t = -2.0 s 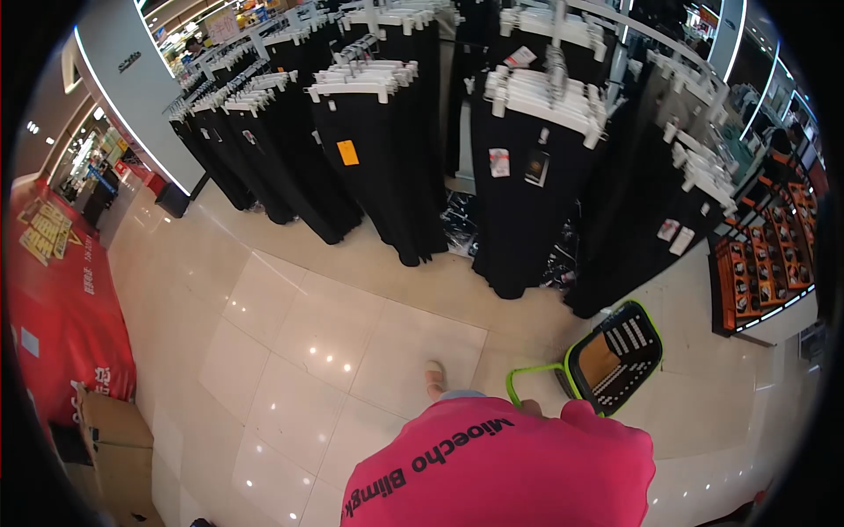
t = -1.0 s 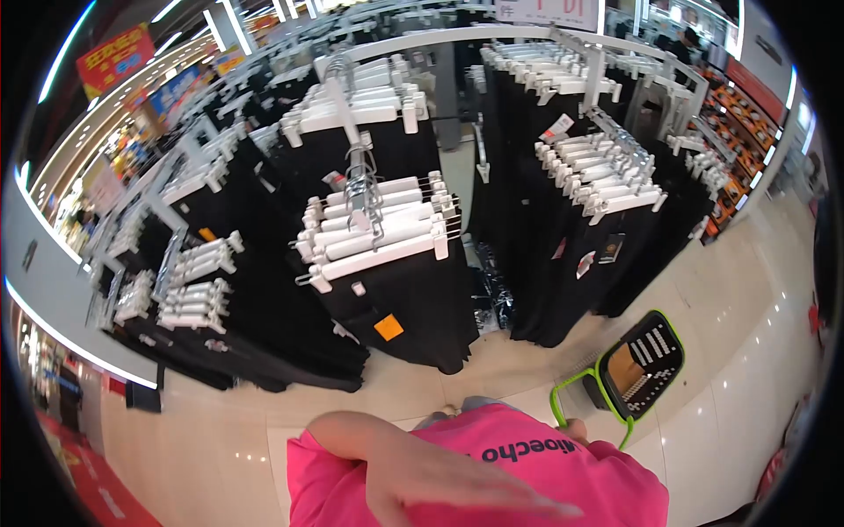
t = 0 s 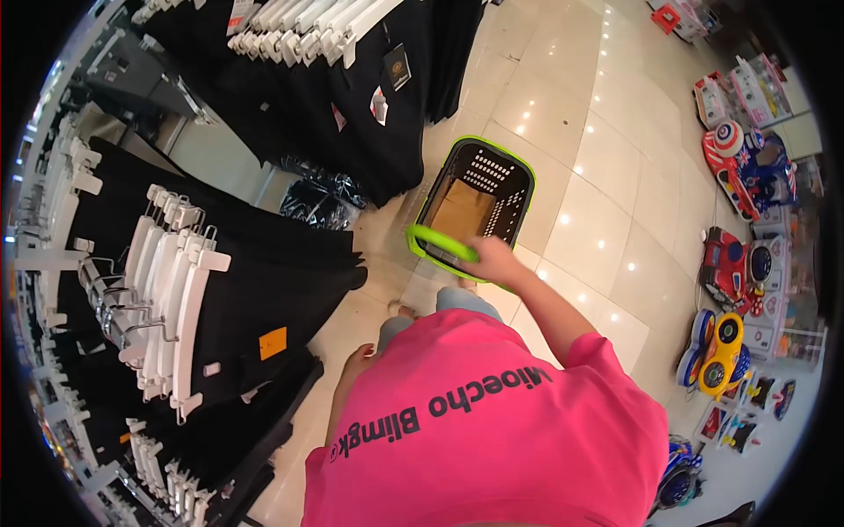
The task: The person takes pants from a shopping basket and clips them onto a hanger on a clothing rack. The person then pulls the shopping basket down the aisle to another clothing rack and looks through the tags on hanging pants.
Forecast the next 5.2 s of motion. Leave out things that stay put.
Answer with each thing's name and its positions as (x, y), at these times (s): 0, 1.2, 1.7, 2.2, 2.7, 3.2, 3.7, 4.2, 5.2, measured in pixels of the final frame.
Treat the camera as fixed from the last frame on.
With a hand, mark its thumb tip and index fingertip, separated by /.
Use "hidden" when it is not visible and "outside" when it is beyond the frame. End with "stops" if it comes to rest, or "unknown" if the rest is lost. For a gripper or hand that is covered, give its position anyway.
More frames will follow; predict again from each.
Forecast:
black pants on white clip hanger: (264, 316) (264, 316) (264, 316) (264, 316) (267, 304) (276, 309) (265, 297) (254, 319) (238, 334)
yellow clothing tag: (273, 343) (273, 343) (273, 343) (273, 343) (273, 343) (273, 343) (273, 343) (297, 356) (260, 395)
left hand: (380, 353)/(372, 344) (430, 358)/(422, 358) (431, 452)/(432, 453) (277, 434)/(268, 427) (211, 400)/(200, 396) (227, 386)/(225, 378) (229, 383)/(221, 371) (234, 383)/(229, 367) (256, 404)/(274, 391)
right hand: (461, 264)/(464, 246) (537, 265)/(543, 268) (465, 289)/(466, 284) (236, 328)/(229, 317) (249, 269)/(231, 247) (284, 315)/(266, 292) (303, 293)/(308, 269) (281, 363)/(280, 352) (254, 391)/(247, 376)

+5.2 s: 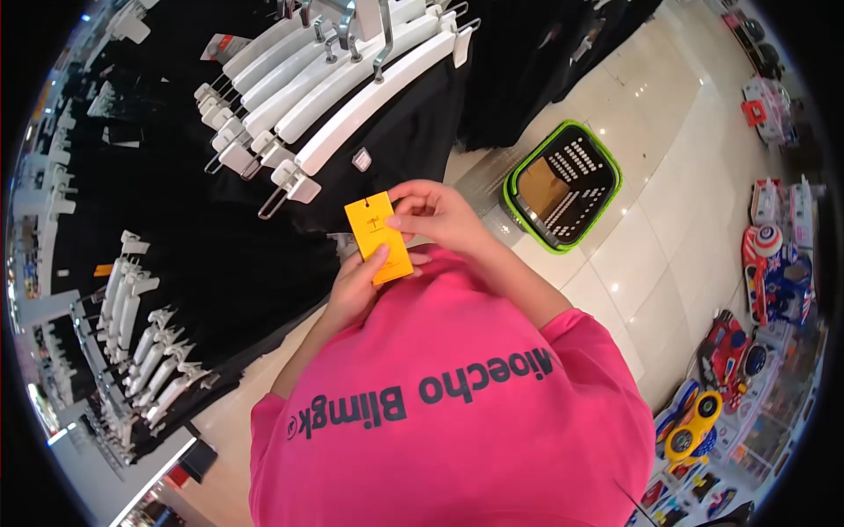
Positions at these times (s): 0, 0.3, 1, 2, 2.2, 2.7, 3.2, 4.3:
yellow clothing tag: (378, 238) (398, 225) (391, 250) (382, 249) (396, 251) (402, 251) (398, 241) (417, 204)
dark brown clothing tag: hidden hidden (363, 248) (363, 250) (363, 250) (340, 249) (331, 242) (365, 228)
left hand: (381, 242)/(406, 236) (382, 244)/(407, 238) (368, 270)/(386, 271) (373, 274)/(391, 277) (362, 277)/(383, 279) (329, 270)/(340, 283) (312, 261)/(332, 267) (353, 255)/(362, 249)
right hand: (395, 219)/(387, 201) (414, 214)/(415, 198) (381, 290)/(414, 240) (388, 299)/(399, 239) (395, 301)/(408, 242) (441, 278)/(387, 266) (431, 277)/(369, 245) (461, 231)/(385, 216)

